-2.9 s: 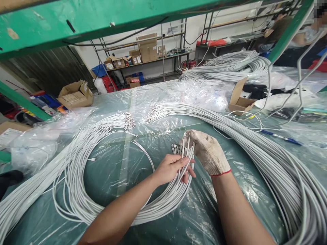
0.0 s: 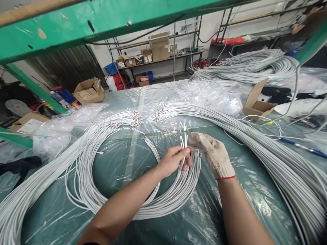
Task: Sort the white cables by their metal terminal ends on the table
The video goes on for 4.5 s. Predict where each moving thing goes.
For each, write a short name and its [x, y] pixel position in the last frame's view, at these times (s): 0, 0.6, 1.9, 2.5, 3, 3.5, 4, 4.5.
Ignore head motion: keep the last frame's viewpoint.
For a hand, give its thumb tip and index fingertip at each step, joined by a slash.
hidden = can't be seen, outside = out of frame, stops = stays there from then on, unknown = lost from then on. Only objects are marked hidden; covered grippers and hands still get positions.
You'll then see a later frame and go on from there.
small bunch of white cables: [181, 167] [184, 169] [189, 172] [185, 171] [186, 169] [188, 169] [184, 169] [183, 168]
left hand: [191, 150]/[194, 155] [195, 151]/[194, 160] [204, 159]/[204, 169] [197, 154]/[194, 158] [193, 151]/[191, 156] [195, 153]/[192, 160] [194, 152]/[192, 158] [193, 151]/[191, 157]
right hand: [196, 136]/[191, 135] [207, 131]/[195, 137] [203, 135]/[196, 138] [199, 137]/[191, 138] [198, 137]/[194, 140] [201, 135]/[198, 141] [204, 134]/[196, 140] [197, 138]/[194, 140]

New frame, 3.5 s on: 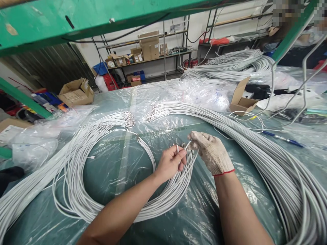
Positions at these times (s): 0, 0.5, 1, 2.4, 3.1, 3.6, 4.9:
small bunch of white cables: [181, 167] [178, 167] [177, 166] [168, 172] [172, 173] [169, 171] [171, 176]
left hand: [188, 150]/[185, 158] [186, 149]/[185, 155] [185, 149]/[184, 155] [170, 162]/[173, 171] [175, 167]/[177, 177] [173, 162]/[172, 169] [177, 167]/[172, 185]
right hand: [192, 133]/[190, 139] [195, 132]/[188, 138] [188, 135]/[185, 138] [167, 148]/[169, 148] [182, 141]/[182, 141] [190, 129]/[182, 135] [180, 137]/[175, 143]

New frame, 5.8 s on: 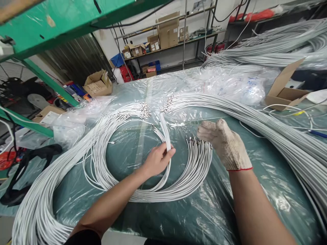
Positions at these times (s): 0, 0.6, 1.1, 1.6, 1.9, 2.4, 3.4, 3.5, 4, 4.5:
small bunch of white cables: hidden hidden [186, 165] [191, 159] [187, 157] [194, 158] [199, 156] [199, 156] [199, 158] [201, 160]
left hand: [174, 150]/[173, 154] [195, 178]/[185, 173] [188, 169]/[185, 174] [194, 169]/[192, 166] [199, 142]/[199, 144] [206, 145]/[208, 150] [210, 146]/[206, 151] [210, 146]/[205, 150] [209, 146]/[205, 153] [213, 150]/[208, 156]
right hand: [220, 120]/[205, 125] [219, 122]/[212, 126] [219, 122]/[212, 126] [221, 121]/[213, 126] [216, 123]/[211, 126] [203, 130]/[200, 136] [216, 126]/[210, 129] [217, 126]/[210, 129] [220, 123]/[216, 130] unknown

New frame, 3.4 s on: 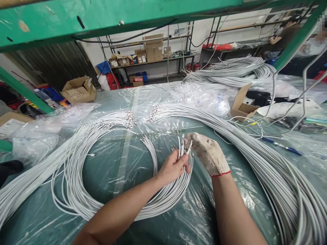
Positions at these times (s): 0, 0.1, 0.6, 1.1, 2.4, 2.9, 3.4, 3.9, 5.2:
left hand: [190, 155]/[188, 159] [190, 155]/[187, 159] [189, 155]/[186, 161] [193, 158]/[189, 164] [189, 155]/[189, 162] [184, 152]/[181, 156] [182, 150]/[181, 158] [183, 152]/[183, 159] [182, 149]/[182, 158]

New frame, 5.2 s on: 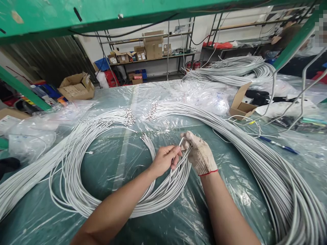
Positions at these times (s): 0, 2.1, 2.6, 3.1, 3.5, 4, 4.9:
small bunch of white cables: [176, 167] [153, 167] [155, 164] hidden hidden hidden hidden
small bunch of white cables: hidden hidden hidden [171, 177] [170, 165] [183, 160] [182, 160]
left hand: [181, 147]/[180, 156] [158, 170]/[151, 166] [184, 204]/[174, 192] [175, 187]/[172, 186] [185, 167]/[184, 165] [195, 148]/[198, 156] [197, 153]/[191, 156]
right hand: [188, 133]/[182, 135] [188, 137]/[189, 139] unknown

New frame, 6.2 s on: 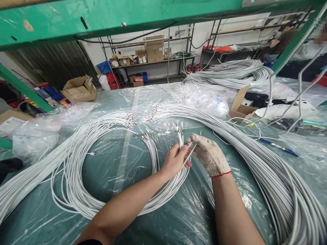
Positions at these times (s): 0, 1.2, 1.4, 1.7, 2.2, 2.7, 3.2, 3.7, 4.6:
left hand: [189, 146]/[188, 152] [192, 147]/[187, 156] [190, 147]/[186, 152] [192, 148]/[187, 154] [192, 151]/[189, 157] [189, 148]/[186, 154] [190, 148]/[187, 155] [194, 137]/[196, 143] [197, 141]/[197, 146]
right hand: [192, 136]/[191, 144] [197, 133]/[192, 138] [203, 130]/[191, 136] [195, 133]/[192, 139] [201, 133]/[194, 138] [204, 129]/[191, 134] [196, 136]/[190, 136] [198, 136]/[193, 135] [199, 136]/[196, 137]

